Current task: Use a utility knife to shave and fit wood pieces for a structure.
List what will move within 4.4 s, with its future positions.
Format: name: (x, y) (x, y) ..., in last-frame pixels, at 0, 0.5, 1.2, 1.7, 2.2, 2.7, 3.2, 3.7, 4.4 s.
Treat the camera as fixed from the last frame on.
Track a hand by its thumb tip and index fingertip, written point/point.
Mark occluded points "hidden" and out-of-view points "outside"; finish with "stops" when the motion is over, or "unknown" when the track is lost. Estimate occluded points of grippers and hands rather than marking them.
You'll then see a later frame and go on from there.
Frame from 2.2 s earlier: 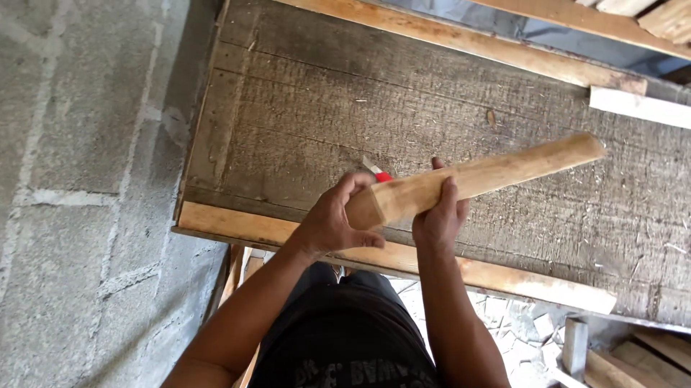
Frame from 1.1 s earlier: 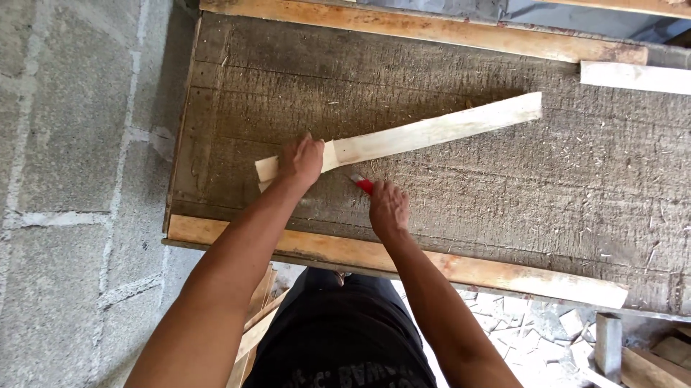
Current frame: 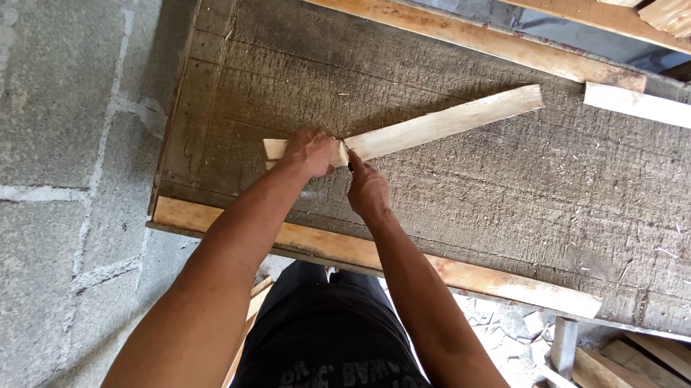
long thin wood strip: (441, 124) (436, 125) (438, 128) (437, 117) (428, 112) (438, 113) (432, 112) (432, 112) (428, 102)
short wood offcut: hidden hidden hidden hidden hidden (295, 161) (286, 172) (387, 160) (523, 192)
red utility knife: (351, 163) (349, 164) (358, 186) (347, 161) (341, 161) (355, 184) (388, 194) (453, 202) (453, 202)
left hand: (327, 172)/(315, 151) (318, 165)/(314, 159) (325, 176)/(322, 147) (323, 166)/(317, 155) (322, 169)/(320, 152) (326, 172)/(322, 148) (319, 177)/(315, 143) (389, 175)/(378, 153) (347, 152)/(344, 128)
right hand: (363, 172)/(351, 150) (363, 179)/(352, 154) (367, 204)/(354, 179) (363, 177)/(350, 151) (354, 172)/(344, 152) (368, 201)/(353, 174) (397, 212)/(395, 193) (349, 220)/(368, 181) (476, 206)/(531, 212)

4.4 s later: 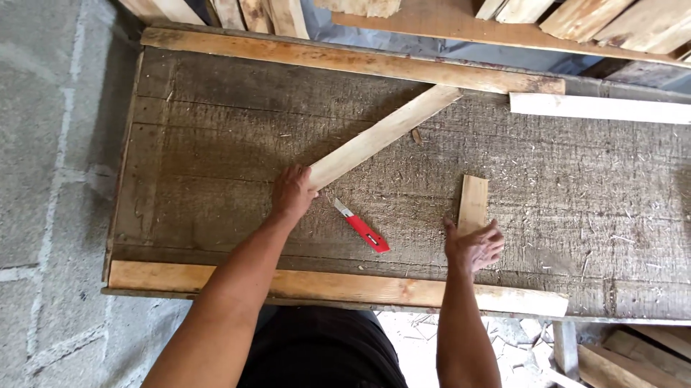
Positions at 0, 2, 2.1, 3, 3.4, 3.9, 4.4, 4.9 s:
long thin wood strip: (380, 136) (347, 186) (346, 187) (270, 257) (267, 254) (275, 254) (276, 251) (272, 249)
short wood offcut: (473, 207) (472, 223) stops
right hand: (444, 223)/(495, 221) (320, 235)/(303, 217) (321, 236)/(303, 217) (287, 209)/(281, 201) (297, 186)/(301, 180) (295, 199)/(295, 187) (294, 203)/(293, 188) (305, 186)/(306, 177)

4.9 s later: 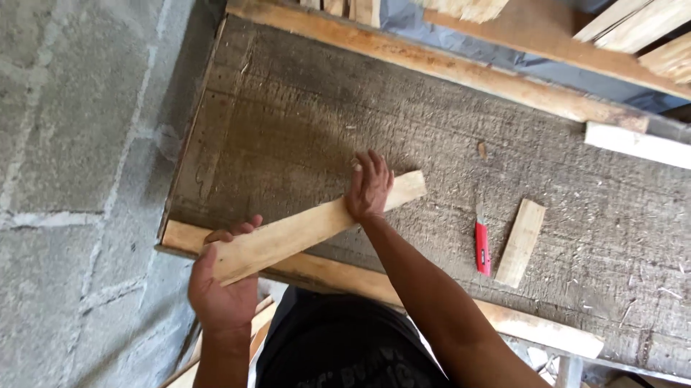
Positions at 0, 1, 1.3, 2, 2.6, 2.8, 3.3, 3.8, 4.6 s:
long thin wood strip: (322, 222) (340, 209) (346, 211) (305, 210) (387, 176) (387, 177) (392, 175) stops
left hand: (210, 246)/(227, 238) (264, 208)/(280, 222) (292, 219)/(301, 233) (186, 224)/(218, 211) (276, 202)/(297, 195) (284, 203)/(302, 199) (289, 214)/(305, 208) (294, 216)/(308, 210) (286, 199)/(290, 200)
right hand: (358, 165)/(358, 155) (403, 144)/(406, 137) (400, 147)/(407, 137) (397, 156)/(389, 152) (335, 156)/(338, 151) (330, 158)/(339, 151) (335, 164)/(343, 144) (336, 166)/(341, 143) (346, 194)/(342, 179)

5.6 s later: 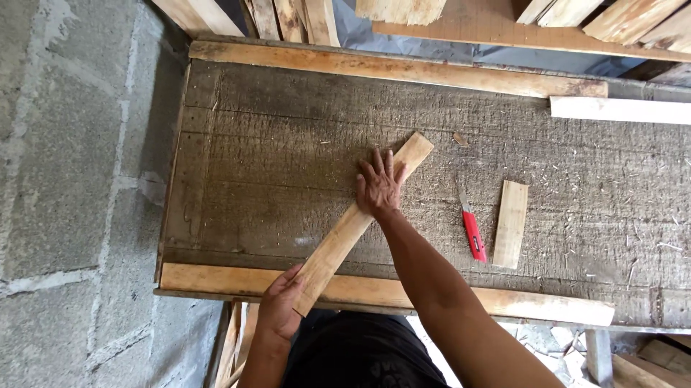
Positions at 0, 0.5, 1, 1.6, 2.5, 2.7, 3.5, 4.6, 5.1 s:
long thin wood strip: (357, 218) (364, 213) (385, 194) (383, 195) (395, 194) (399, 204) (403, 203) (245, 235) (251, 225)
left hand: (300, 279)/(303, 267) (293, 261)/(296, 254) (297, 239)/(285, 229) (334, 243)/(301, 217) (322, 258)/(313, 237) (336, 273)/(328, 256) (343, 273)/(346, 262) (200, 325)/(206, 308) unknown
right hand: (359, 175)/(360, 159) (362, 174)/(367, 182) (349, 175)/(362, 158) (420, 154)/(452, 138) (399, 209)/(409, 201) (409, 199)/(417, 193) (410, 186)/(415, 185) (278, 158)/(264, 140) (289, 80)/(258, 69)

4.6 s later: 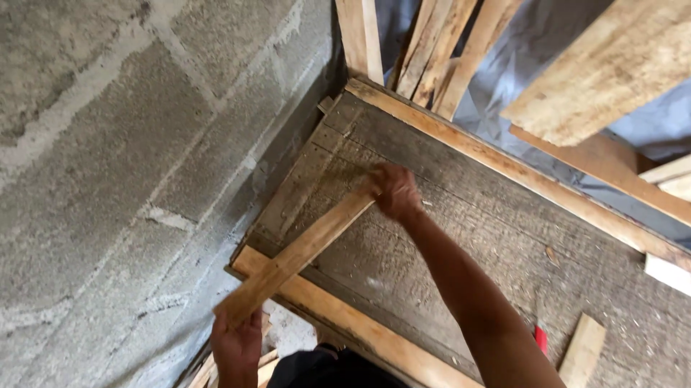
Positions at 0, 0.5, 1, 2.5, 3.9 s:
long thin wood strip: (304, 249) (306, 237) (307, 227) (298, 182) (300, 177)
right hand: (369, 198)/(366, 177) (405, 134)/(386, 112) (404, 142)/(388, 117) (325, 152)/(332, 113) (324, 154)/(331, 112)

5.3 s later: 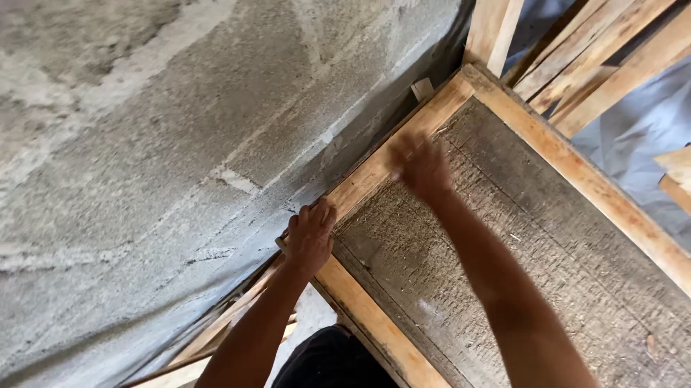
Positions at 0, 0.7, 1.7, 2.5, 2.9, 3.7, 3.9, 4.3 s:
long thin wood strip: (389, 157) (400, 168) stops
long orange-toned wood slat: (394, 343) (365, 305) (379, 315) (443, 386) outside outside (421, 368) (421, 368)
left hand: (327, 236)/(331, 206) (318, 269)/(292, 251) (320, 256)/(299, 239) (344, 246)/(311, 223) (339, 244)/(307, 221) (343, 247)/(320, 225) (347, 253)/(329, 229) (348, 261)/(329, 234)
right hand: (396, 174)/(391, 141) (355, 304)/(364, 273) (388, 311)/(396, 311) (382, 310)/(394, 309) (380, 309)/(391, 309) (391, 299)/(396, 296) (407, 262)/(414, 253) (432, 161)/(445, 134)

